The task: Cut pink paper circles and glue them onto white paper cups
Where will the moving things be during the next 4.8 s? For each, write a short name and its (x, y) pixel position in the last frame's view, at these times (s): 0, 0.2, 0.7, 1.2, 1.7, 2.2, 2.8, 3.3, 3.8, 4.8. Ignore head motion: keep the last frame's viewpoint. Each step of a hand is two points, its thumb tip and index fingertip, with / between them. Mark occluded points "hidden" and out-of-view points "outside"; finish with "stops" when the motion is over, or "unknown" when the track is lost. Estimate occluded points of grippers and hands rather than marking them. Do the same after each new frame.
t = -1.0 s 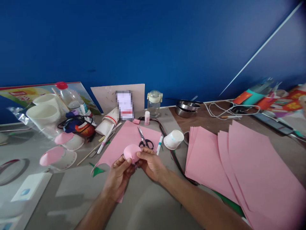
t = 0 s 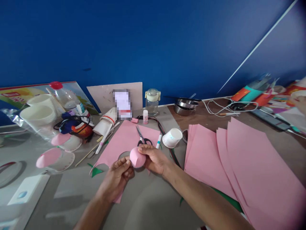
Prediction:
pink paper circle shaped into a shallow cone: (138, 158) (137, 155) (133, 155) (134, 160) (133, 158) (133, 157) (132, 157) (132, 156) (134, 162) (134, 162)
left hand: (131, 160)/(132, 164) (128, 158)/(132, 163) (131, 158)/(130, 161) (132, 160)/(131, 167) (129, 157)/(128, 164) (128, 156)/(126, 164) (128, 156)/(126, 160) (127, 156)/(125, 161) (131, 159)/(129, 165) (130, 158)/(127, 166)
right hand: (138, 149)/(142, 151) (139, 147)/(143, 149) (138, 149)/(141, 152) (134, 156)/(136, 156) (133, 156)/(136, 157) (134, 155)/(137, 156) (133, 157)/(133, 156) (135, 158)/(132, 156) (134, 159)/(133, 158) (135, 156)/(132, 158)

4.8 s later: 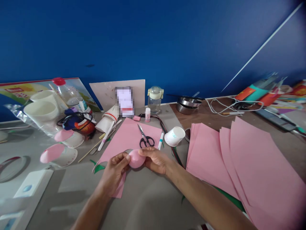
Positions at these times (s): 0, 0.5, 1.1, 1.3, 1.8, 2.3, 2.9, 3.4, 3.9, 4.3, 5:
pink paper circle shaped into a shallow cone: (137, 159) (135, 159) (134, 157) (135, 157) (132, 153) (135, 152) (136, 150) (133, 150) (134, 150) (136, 149) (136, 152)
left hand: (133, 156)/(130, 163) (131, 155)/(129, 162) (128, 153)/(125, 159) (128, 153)/(125, 159) (127, 152)/(123, 158) (130, 154)/(128, 161) (131, 154)/(128, 162) (129, 153)/(127, 160) (130, 154)/(129, 159) (132, 153)/(132, 159) (133, 154)/(133, 162)
right hand: (138, 153)/(134, 155) (135, 158)/(135, 157) (136, 153)/(136, 154) (137, 153)/(137, 153) (141, 145)/(139, 146) (140, 147)/(141, 141) (140, 148)/(141, 140) (141, 146)/(141, 139) (134, 156)/(138, 139) (135, 154)/(139, 139) (140, 145)/(139, 141)

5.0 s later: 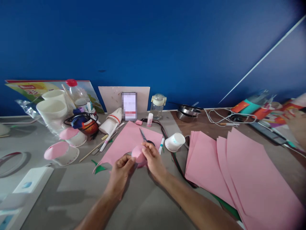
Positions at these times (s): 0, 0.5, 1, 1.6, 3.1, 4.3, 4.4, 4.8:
pink paper circle shaped into a shallow cone: (139, 154) (139, 153) (140, 155) (141, 156) (136, 154) (129, 150) (130, 150) (131, 154)
pink and white glue stick: (150, 119) (150, 119) (150, 119) (150, 119) (150, 119) (143, 143) (143, 146) (142, 150)
left hand: (135, 156)/(134, 164) (136, 156)/(135, 164) (137, 156)/(135, 164) (135, 155)/(133, 166) (130, 156)/(128, 160) (126, 152)/(125, 159) (127, 153)/(126, 159) (125, 152)/(124, 162)
right hand: (143, 148)/(142, 144) (139, 154)/(141, 144) (146, 145)/(143, 144) (143, 149)/(142, 142) (144, 154)/(141, 139) (142, 141)/(141, 142) (142, 146)/(141, 146) (142, 149)/(140, 150)

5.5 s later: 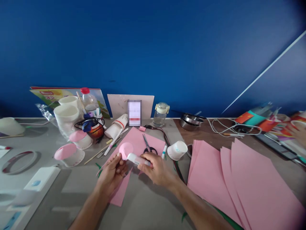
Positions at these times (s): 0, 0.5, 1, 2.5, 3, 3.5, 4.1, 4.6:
pink paper circle shaped into a shallow cone: (126, 150) (125, 150) (128, 152) (135, 153) (131, 152) stops
pink and white glue stick: (139, 161) (140, 159) (137, 158) (148, 157) (157, 149) (173, 138) (178, 141) (131, 162)
left hand: (124, 153)/(120, 160) (123, 154)/(120, 161) (126, 154)/(121, 161) (135, 158)/(134, 163) (131, 156)/(130, 161) (121, 153)/(118, 149) (138, 169)/(140, 162) (139, 174)/(139, 164)
right hand: (140, 165)/(139, 164) (141, 163)/(140, 157) (142, 161)/(139, 154) (139, 157)/(143, 168) (149, 147)/(149, 150) (164, 141)/(165, 138) (178, 144)/(174, 136) (131, 169)/(127, 155)

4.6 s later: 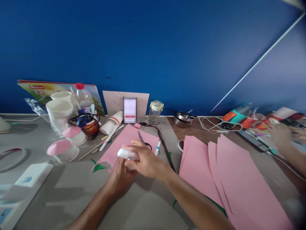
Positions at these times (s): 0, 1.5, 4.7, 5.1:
pink and white glue stick: (128, 154) (136, 141) (130, 147) (141, 142)
right hand: (127, 161)/(123, 148) (132, 141)/(138, 144) (125, 151)/(134, 150) (137, 145)/(143, 146)

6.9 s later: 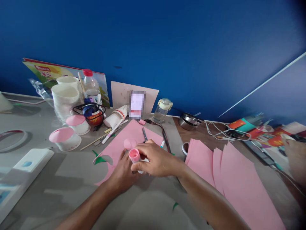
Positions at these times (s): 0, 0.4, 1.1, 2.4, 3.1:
pink and white glue stick: (136, 158) (164, 134) (152, 147) (164, 125) (159, 124)
right hand: (132, 164)/(141, 161) (168, 132)/(165, 130) (157, 151)/(155, 146) (161, 129)/(162, 128) (156, 130)/(156, 126)

